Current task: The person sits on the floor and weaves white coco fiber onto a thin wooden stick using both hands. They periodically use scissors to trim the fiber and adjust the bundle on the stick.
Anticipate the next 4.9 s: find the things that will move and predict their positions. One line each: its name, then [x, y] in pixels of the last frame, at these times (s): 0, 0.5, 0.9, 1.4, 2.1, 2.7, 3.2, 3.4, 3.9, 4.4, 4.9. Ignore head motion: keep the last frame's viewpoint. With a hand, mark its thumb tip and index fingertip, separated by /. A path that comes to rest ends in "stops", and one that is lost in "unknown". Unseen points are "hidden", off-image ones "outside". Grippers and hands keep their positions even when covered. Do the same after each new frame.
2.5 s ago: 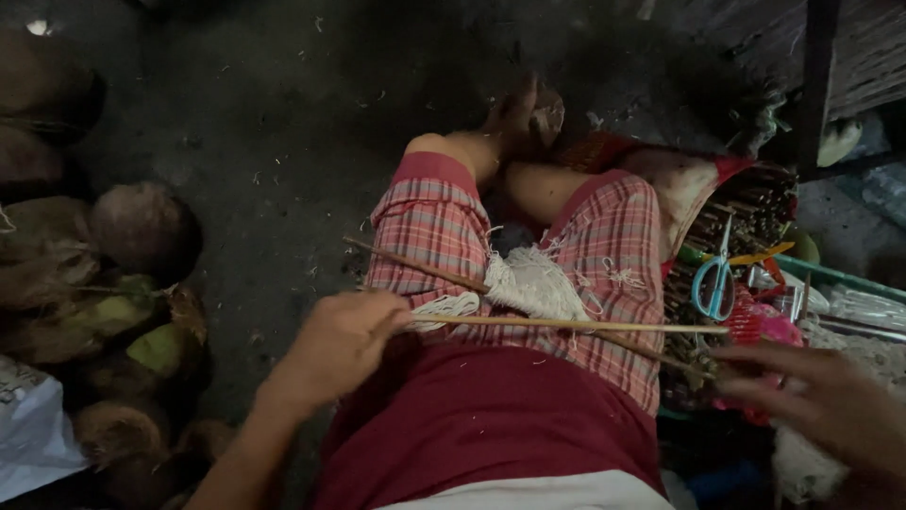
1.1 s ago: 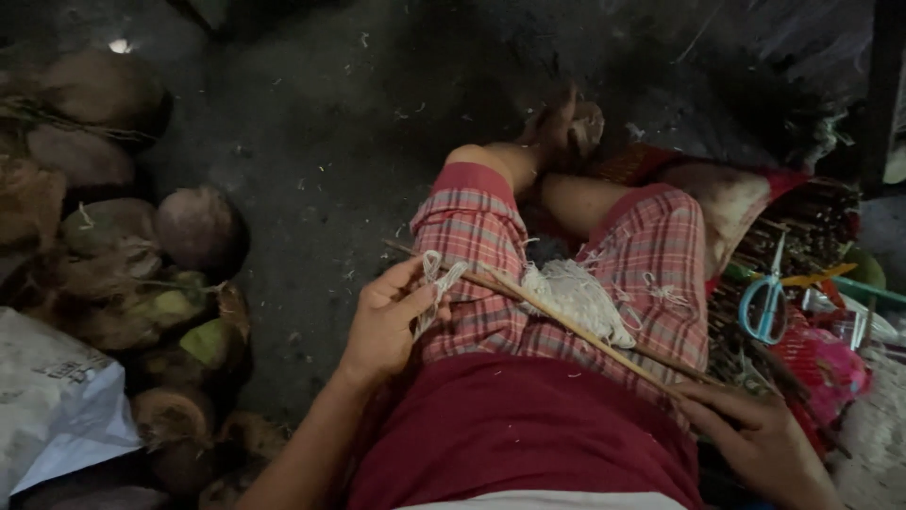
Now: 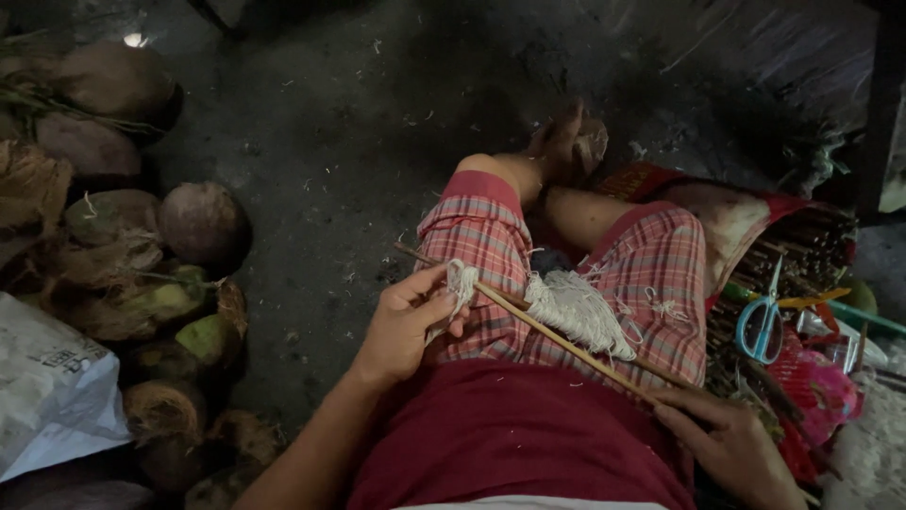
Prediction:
thin light wooden stick: [569, 347] [571, 342] [568, 327] [570, 317] [580, 296] [589, 277] [616, 231] [613, 234] [631, 242] [629, 253] [616, 258]
dark stick with thick white fiber fringe: [569, 315] [569, 315] [569, 315] [569, 315] [569, 315] [577, 332] [589, 310] [597, 320] [611, 320] [614, 333] [606, 331]
small white fiber bundle: [456, 290] [467, 288] [475, 278] [426, 326] [742, 257] [657, 283] [649, 283] [650, 286] [653, 291] [648, 296] [640, 293]
left hand: [454, 296]/[461, 266] [456, 302]/[461, 259] [470, 296]/[470, 247] [547, 341]/[559, 286] [536, 327]/[554, 309] [533, 326]/[509, 323] [470, 264]/[453, 222] [547, 298]/[544, 242] [523, 261]/[530, 238] [518, 277]/[533, 255] [546, 295]/[515, 247]
right hand: [662, 416]/[649, 390] [662, 410]/[647, 388] [653, 402]/[644, 382] [646, 386]/[631, 376] [899, 307]/outside [645, 368]/[654, 368] [673, 361]/[667, 367] [675, 362]/[667, 368] [685, 367]/[677, 374] [686, 371]/[679, 381] [674, 371]/[668, 377]

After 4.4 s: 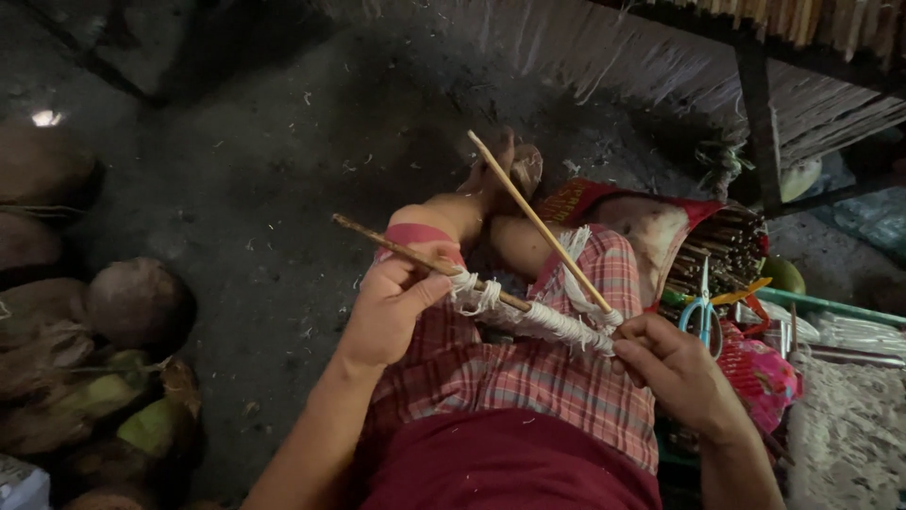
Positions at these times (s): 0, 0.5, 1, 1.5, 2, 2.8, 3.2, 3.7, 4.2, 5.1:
thin light wooden stick: [555, 244] [546, 251] [558, 258] [555, 267] [513, 327] [509, 316] [573, 107] [556, 146] [538, 190] [633, 74]
dark stick with thick white fiber fringe: [545, 317] [539, 317] [550, 323] [542, 326] [521, 348] [536, 367] stops
small white fiber bundle: [578, 280] [571, 279] [572, 281] [570, 283] [566, 299] [555, 371] [596, 236] [853, 65] [595, 236] [634, 210]
left hand: [450, 279]/[461, 256] [478, 292]/[446, 252] [432, 259]/[377, 219] [381, 245]/[357, 229] [331, 253]/[348, 260] [436, 270]/[442, 276] [528, 313]/[524, 295] [522, 298]/[523, 282] [587, 253]/[589, 227] [543, 270]/[563, 262]
right hand: [620, 343]/[616, 354] [611, 345]/[607, 352] [617, 352]/[617, 361] [619, 357]/[612, 360] [592, 387]/[587, 378] [584, 380]/[577, 370] [680, 234]/[666, 209] outside [664, 243]/[662, 227] [765, 183]/[767, 159]

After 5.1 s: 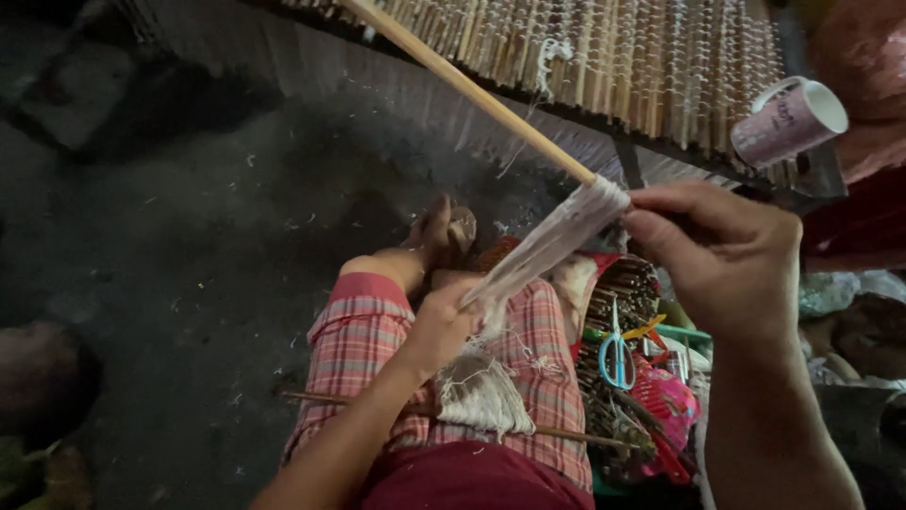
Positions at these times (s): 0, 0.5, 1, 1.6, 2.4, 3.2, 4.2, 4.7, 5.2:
thin light wooden stick: [538, 139] [481, 187] [428, 464] [438, 482] [468, 436] stops
small white fiber bundle: [549, 244] [526, 239] [439, 391] [413, 382] [429, 385] [445, 388] [442, 403] [444, 401] [447, 386]
blue-handled scissors: [616, 348] [616, 348] [616, 348] [616, 348] [616, 344] [557, 367] [532, 364] stops
left hand: [480, 302]/[496, 294] [471, 296]/[477, 304] [452, 298]/[461, 307] [414, 261]/[419, 274] [468, 306]/[474, 313] [485, 346]/[473, 329] [495, 374]/[489, 377] [490, 376]/[484, 376] [488, 330]/[488, 358]
right hand: [632, 215]/[630, 199] [567, 231]/[571, 234] [463, 448]/[472, 447] [450, 479]/[465, 481] [609, 365]/[624, 346] [541, 405]/[515, 348] [510, 409]/[508, 339] [510, 426]/[509, 346] [508, 415]/[509, 352]

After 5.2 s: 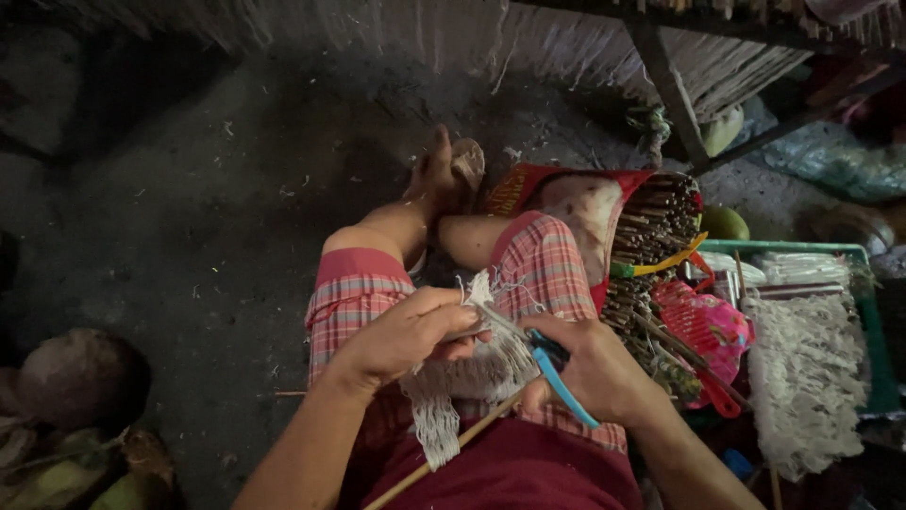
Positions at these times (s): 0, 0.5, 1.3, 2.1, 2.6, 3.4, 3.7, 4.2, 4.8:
blue-handled scissors: [538, 354] [533, 355] [534, 364] [532, 360] [534, 358] [529, 357] [556, 355] [687, 302] [534, 371]
left hand: [477, 315]/[481, 346] [481, 318]/[450, 336] [476, 360]/[466, 347] [479, 324]/[450, 337] [483, 322]/[463, 345] [487, 335]/[463, 355] [484, 325]/[468, 344] [458, 358]/[461, 317] [473, 322]/[474, 325]
right hand: [512, 404]/[511, 328] [509, 403]/[517, 334] [511, 423]/[507, 334] [499, 408]/[515, 345] [501, 408]/[518, 340] [499, 415]/[513, 334] [526, 396]/[523, 334] [647, 322]/[669, 299] [518, 425]/[514, 347]

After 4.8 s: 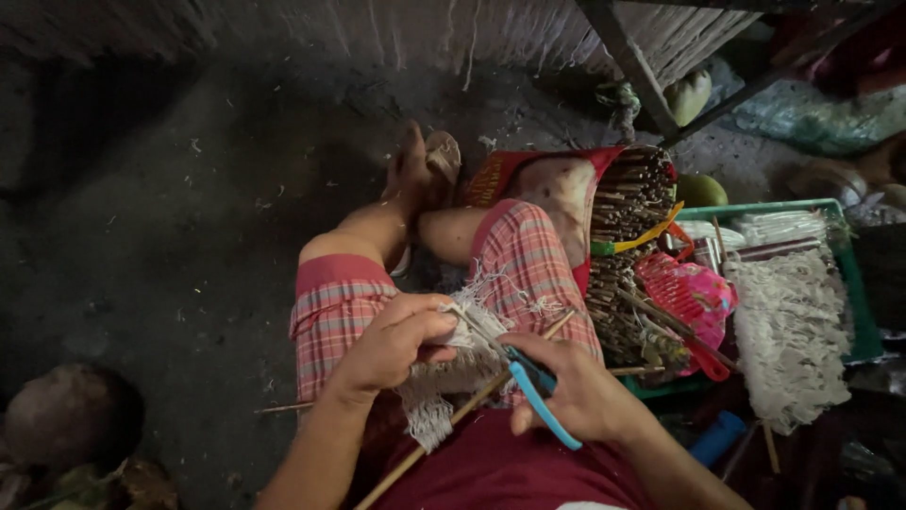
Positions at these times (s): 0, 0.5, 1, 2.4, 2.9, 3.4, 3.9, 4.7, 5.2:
thin light wooden stick: [456, 418] [456, 418] [456, 418] [488, 381] [354, 183] [422, 243] [341, 284] [316, 286] [312, 287]
small white fiber bundle: [425, 388] [425, 389] [429, 384] [439, 393] [362, 208] [394, 282] [349, 290] [406, 259] [390, 261]
blue-handled scissors: [512, 366] [514, 360] [525, 350] [616, 261] stops
left hand: [450, 320]/[453, 324] [461, 317]/[449, 339] [461, 316]/[452, 338] [475, 385]/[461, 391] [341, 258]/[371, 253] [346, 304]/[345, 317] [313, 293]/[309, 300] [381, 242]/[343, 269] [378, 240]/[347, 263]
right hand: [503, 421]/[494, 342] [495, 404]/[494, 337] [497, 387]/[497, 336] [546, 319]/[540, 283] [472, 296]/[455, 302] [532, 148]/[513, 129] [585, 134]/[579, 121] [417, 235]/[413, 225] [427, 230]/[425, 233]

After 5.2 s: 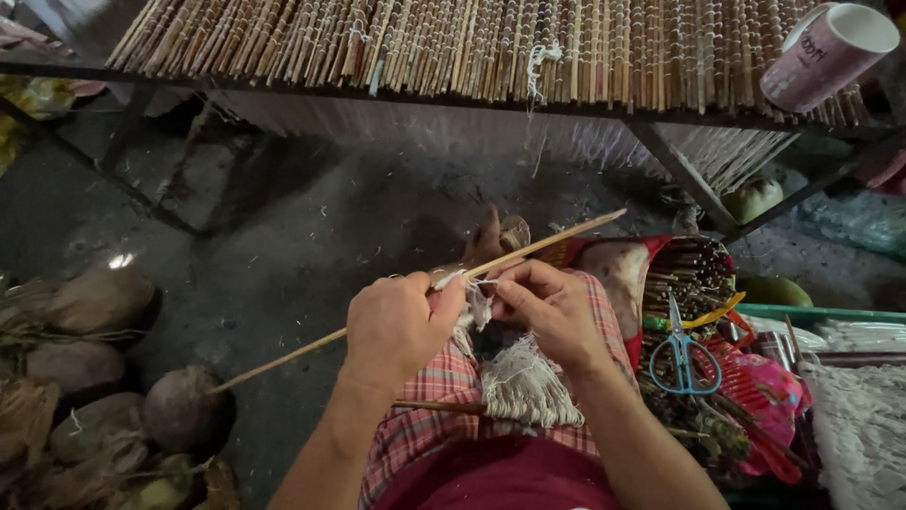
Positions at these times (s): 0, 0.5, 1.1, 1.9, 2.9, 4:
thin light wooden stick: [418, 300] [422, 301] [417, 307] [429, 310] [423, 311] [441, 314]
small white fiber bundle: [469, 305] [473, 312] [473, 310] [468, 318] [464, 320] [473, 328]
left hand: [463, 284]/[435, 303] [459, 291]/[438, 300] [457, 297]/[441, 298] [451, 303]/[444, 300] [470, 295]/[434, 304] [484, 293]/[458, 291]
right hand: [500, 285]/[498, 288] [509, 276]/[505, 284] [521, 270]/[515, 278] [480, 307]/[483, 301] [514, 280]/[509, 290] [538, 305]/[524, 315]

